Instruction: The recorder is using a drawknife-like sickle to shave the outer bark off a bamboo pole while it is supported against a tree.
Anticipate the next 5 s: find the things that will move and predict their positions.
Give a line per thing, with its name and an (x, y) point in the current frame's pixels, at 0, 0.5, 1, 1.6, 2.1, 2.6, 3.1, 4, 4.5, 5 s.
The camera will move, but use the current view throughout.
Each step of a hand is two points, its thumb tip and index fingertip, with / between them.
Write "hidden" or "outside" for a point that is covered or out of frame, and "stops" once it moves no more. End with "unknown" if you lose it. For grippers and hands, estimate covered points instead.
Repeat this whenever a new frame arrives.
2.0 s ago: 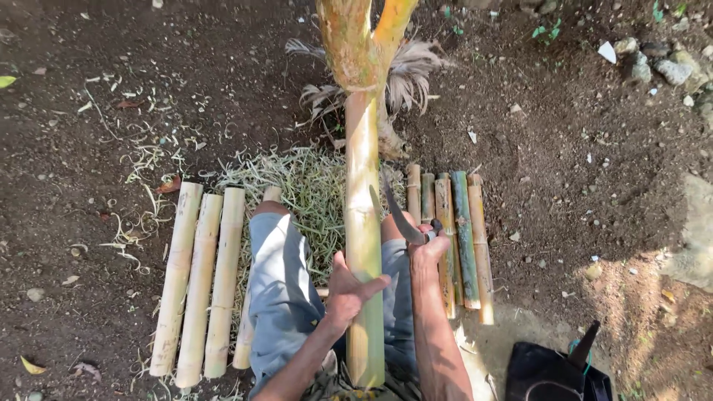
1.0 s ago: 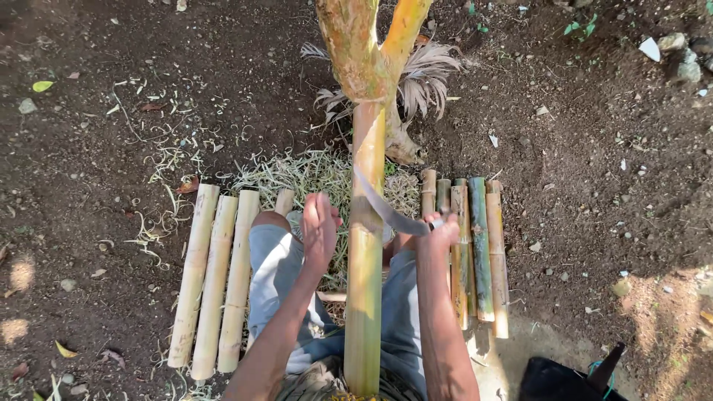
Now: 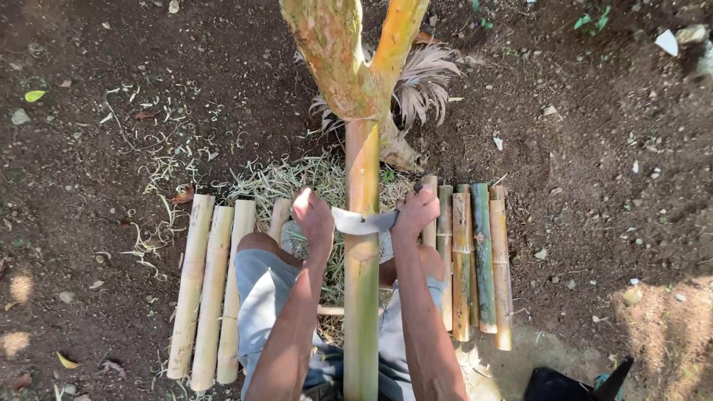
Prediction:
curved metal sickle: (370, 224) (366, 155) (366, 152) (366, 232) (365, 167) (364, 144) (368, 248) (363, 163) (363, 150) (360, 243)
left hand: (311, 192)/(316, 194) (299, 126)/(308, 138) (302, 126)/(311, 137) (305, 211)/(312, 215) (302, 144)/(313, 154) (299, 124)/(314, 134) (310, 228)/(321, 236) (302, 143)/(314, 153) (300, 130)/(312, 145) (301, 216)/(310, 224)
right hand: (426, 186)/(415, 190) (420, 121)/(412, 126) (421, 115)/(410, 123) (421, 189)/(411, 192) (421, 124)/(413, 127) (419, 105)/(414, 115) (420, 190)/(419, 193) (419, 114)/(414, 120) (417, 114)/(413, 126) (414, 200)/(403, 197)

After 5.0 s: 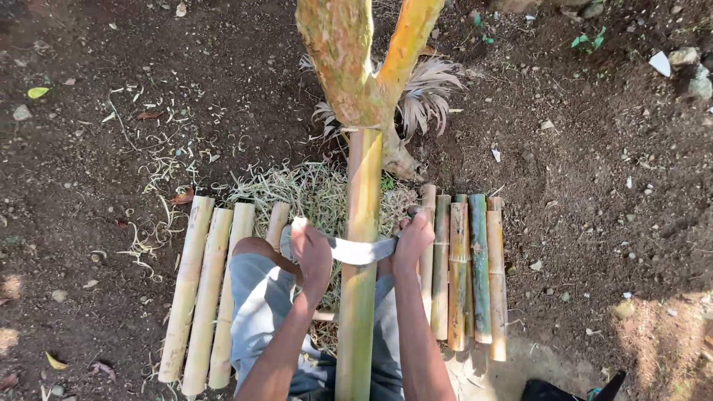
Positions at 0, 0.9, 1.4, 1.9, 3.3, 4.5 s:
curved metal sickle: (365, 252) (369, 155) (368, 182) (367, 257) (369, 170) (364, 238)
left hand: (308, 223)/(317, 231) (305, 124)/(315, 137) (304, 148)/(313, 160) (311, 225)/(314, 233) (308, 139)/(317, 151) (316, 217)/(321, 222)
right hand: (420, 211)/(409, 208) (419, 122)/(409, 122) (416, 156)/(407, 156) (415, 218)/(404, 217) (420, 134)/(412, 138) (418, 201)/(409, 208)

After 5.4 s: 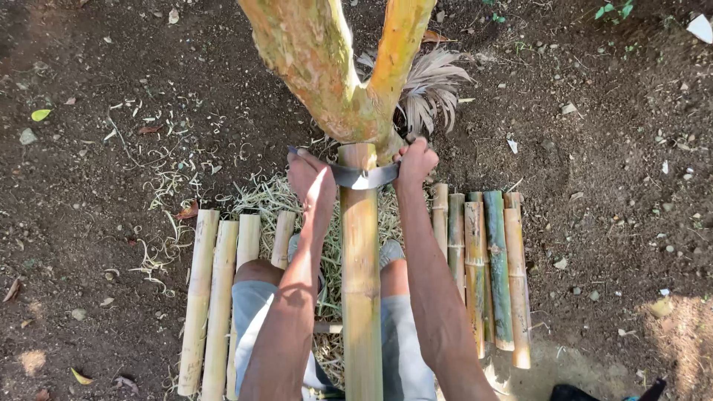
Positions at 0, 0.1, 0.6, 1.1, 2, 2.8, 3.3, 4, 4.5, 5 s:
curved metal sickle: (367, 178) (367, 168) (368, 198) (371, 259) (369, 263) (368, 158) (368, 158) (369, 191) (369, 161) (369, 256)
left hand: (302, 150)/(312, 161) (301, 139)/(311, 151) (306, 176)/(314, 182) (312, 232)/(318, 240) (312, 238)/(322, 249) (302, 130)/(311, 145) (303, 139)/(317, 149) (310, 160)/(317, 172) (307, 136)/(314, 146) (310, 231)/(319, 239)
right hand: (419, 139)/(410, 142) (419, 129)/(410, 131) (423, 161)/(414, 168) (424, 215)/(416, 221) (430, 217)/(419, 219) (421, 116)/(414, 124) (424, 121)/(418, 133) (420, 153)/(412, 159) (419, 119)/(411, 125) (430, 210)/(418, 213)

